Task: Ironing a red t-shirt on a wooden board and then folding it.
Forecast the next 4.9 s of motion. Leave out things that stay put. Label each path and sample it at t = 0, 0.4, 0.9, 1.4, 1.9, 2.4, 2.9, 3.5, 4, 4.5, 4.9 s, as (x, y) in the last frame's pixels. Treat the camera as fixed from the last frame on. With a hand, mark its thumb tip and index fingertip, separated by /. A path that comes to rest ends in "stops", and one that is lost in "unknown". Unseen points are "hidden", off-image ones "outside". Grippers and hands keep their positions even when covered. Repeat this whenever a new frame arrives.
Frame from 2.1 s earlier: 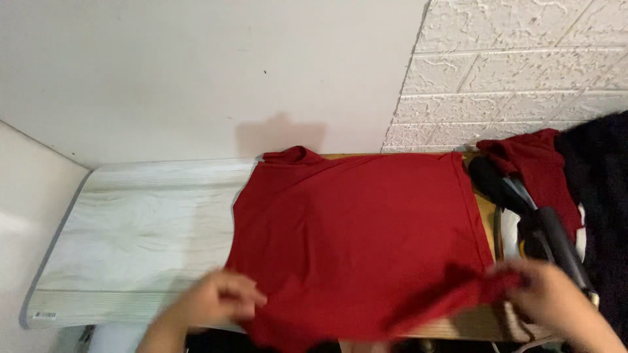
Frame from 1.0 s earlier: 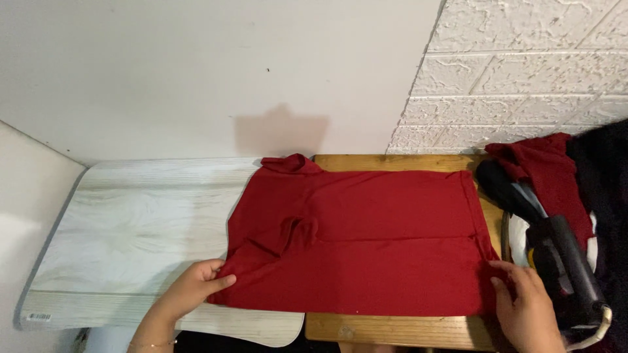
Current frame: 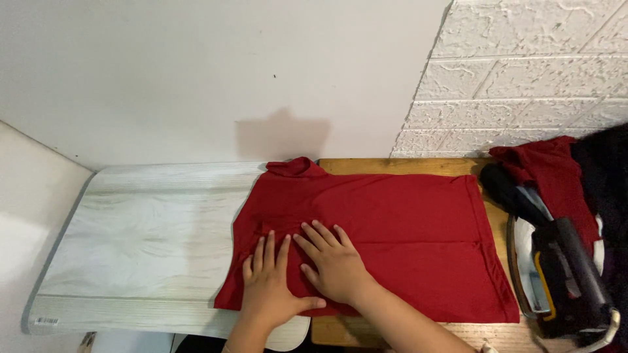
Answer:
black and silver clothes iron: (561, 275) (561, 275) (561, 275) (561, 275) (561, 275) (561, 275) (544, 253) (437, 282) (442, 275) (456, 267) (411, 277)
left hand: (324, 305)/(284, 237) (316, 287)/(288, 234) (315, 297)/(287, 219) (340, 299)/(318, 219) (338, 312)/(320, 268) (251, 287)/(218, 256) (230, 290)/(214, 281) (220, 288)/(214, 288) (220, 287)/(215, 288) (234, 302)/(220, 292) (231, 303)/(225, 293)
right hand: (305, 268)/(299, 235) (304, 263)/(309, 226) (354, 288)/(352, 242) (448, 275)/(474, 238) (389, 299)/(408, 252) (531, 266)/(584, 250) (542, 237)/(581, 245) (416, 284)/(440, 265) (426, 269)/(452, 255) (456, 257)/(489, 251) (398, 277)/(419, 257)

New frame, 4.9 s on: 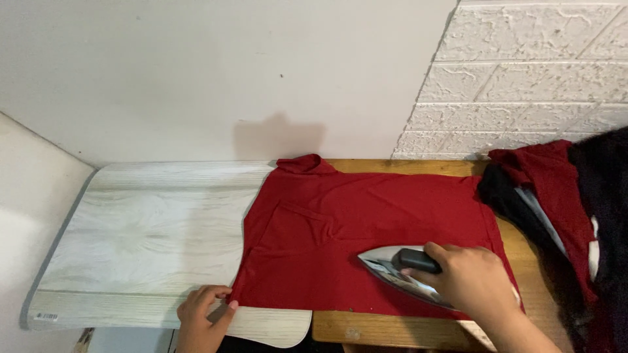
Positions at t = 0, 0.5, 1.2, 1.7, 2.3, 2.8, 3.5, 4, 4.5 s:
black and silver clothes iron: (427, 277) (388, 293) (321, 285) (302, 274) (349, 281) (425, 284) (471, 282) (506, 287) (557, 288)
left hand: (236, 302)/(229, 292) (227, 302)/(227, 296) (229, 308)/(226, 297) (229, 301)/(221, 300) (229, 303)/(220, 304) (230, 301)/(221, 300) (231, 301)/(222, 302) (230, 302)/(220, 302) (229, 301)/(220, 298)
right hand: (406, 276)/(426, 257) (362, 301)/(378, 272) (297, 302)/(323, 275) (277, 292)/(303, 268) (326, 296)/(342, 265) (403, 287)/(428, 271) (459, 277)/(493, 274) (498, 273)/(536, 277) (566, 264)/(603, 289)

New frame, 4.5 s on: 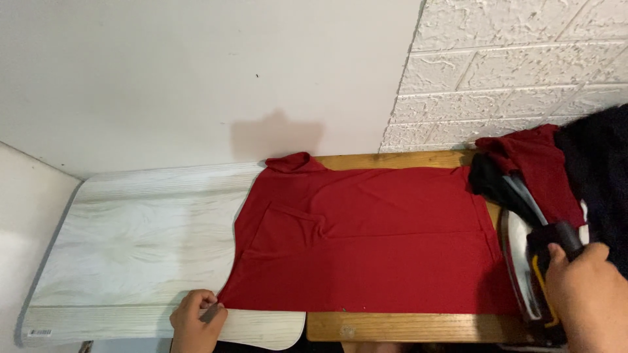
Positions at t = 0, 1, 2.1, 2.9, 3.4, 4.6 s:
red unicorn t-shirt: (363, 238) (371, 241) (364, 240) (358, 242) (352, 261) (354, 257)
left hand: (222, 306)/(212, 303) (273, 217)/(265, 211) (251, 255)/(248, 258) (289, 284)/(282, 253) (283, 301)/(275, 262) (274, 191)/(267, 175)
right hand: (553, 249)/(589, 271) (310, 232)/(325, 225) (320, 285)/(319, 270) (405, 283)/(419, 238) (423, 282)/(439, 246) (322, 209)/(310, 196)

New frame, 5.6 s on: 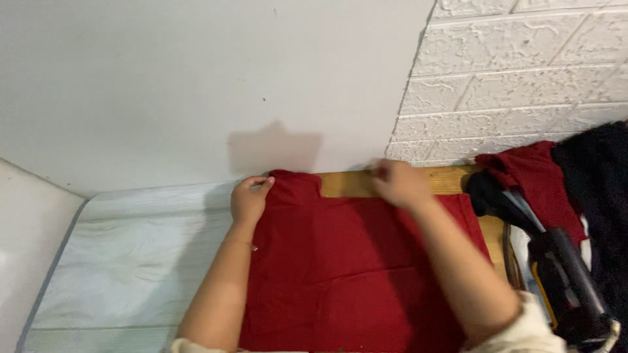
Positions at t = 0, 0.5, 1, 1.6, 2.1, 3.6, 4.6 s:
red unicorn t-shirt: (358, 270) (356, 266) (363, 283) (363, 288) (368, 288) (371, 291) (355, 262)
left hand: (271, 178)/(267, 182) (271, 185)/(259, 178) (255, 239)/(255, 233) (254, 286)/(256, 274) (261, 300)/(261, 289) (251, 260)/(248, 257) (289, 246)/(282, 219)
right hand: (374, 182)/(374, 172) (454, 208)/(450, 199) (481, 255)/(482, 249) (490, 279)/(489, 271) (482, 285)/(479, 269) (307, 259)/(316, 248) (334, 252)/(344, 218)

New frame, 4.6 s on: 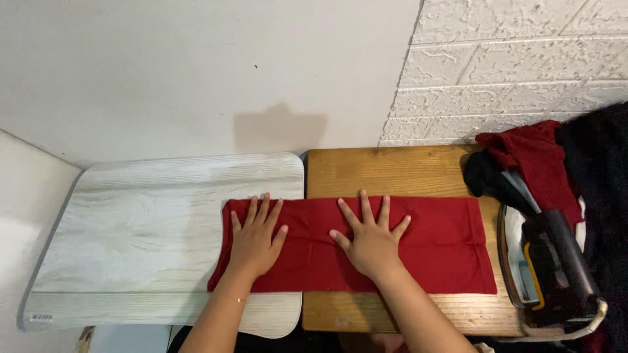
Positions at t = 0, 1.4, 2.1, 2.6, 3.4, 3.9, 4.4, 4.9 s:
red unicorn t-shirt: (351, 245) (344, 244) (344, 244) (344, 244) (342, 244) (343, 241) (350, 247) (313, 239)
black and silver clothes iron: (548, 267) (396, 220) (352, 216) (407, 214) (491, 239) (524, 244) (550, 265) (550, 265)
left hand: (285, 227)/(279, 200) (296, 253)/(291, 230) (295, 252)/(282, 223) (299, 254)/(283, 219) (288, 243)/(282, 206) (358, 281)/(361, 252) (459, 334)/(454, 324) (337, 272)/(340, 269)
right hand: (331, 234)/(342, 200) (376, 221)/(405, 202) (329, 223)/(354, 202) (379, 210)/(410, 198) (471, 220)/(512, 224) (512, 235)/(544, 225) (454, 244)/(455, 222) (389, 194)/(373, 198)

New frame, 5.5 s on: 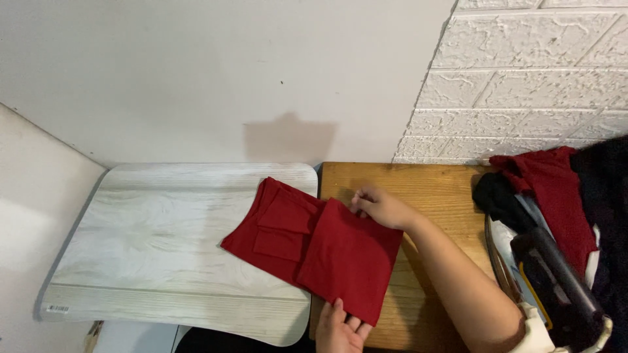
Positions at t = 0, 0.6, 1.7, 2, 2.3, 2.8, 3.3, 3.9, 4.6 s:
red unicorn t-shirt: (319, 247) (357, 263) (390, 262) (390, 262) (391, 265) (378, 294) (376, 246) (376, 244) (370, 316)
left hand: (336, 296)/(333, 295) (371, 327)/(362, 307) (345, 252)/(340, 233) (336, 265)/(354, 258) (339, 306)/(358, 279) (342, 348)/(351, 322) (339, 244)/(339, 257) (360, 260)/(341, 229) (342, 348)/(347, 335)
right hand: (353, 200)/(352, 205) (399, 229)/(398, 224) (440, 263)/(445, 251) (462, 295)/(435, 269) (448, 313)/(422, 291) (430, 352)/(413, 329) (421, 260)/(413, 264) (407, 256)/(425, 238) outside/(390, 340)

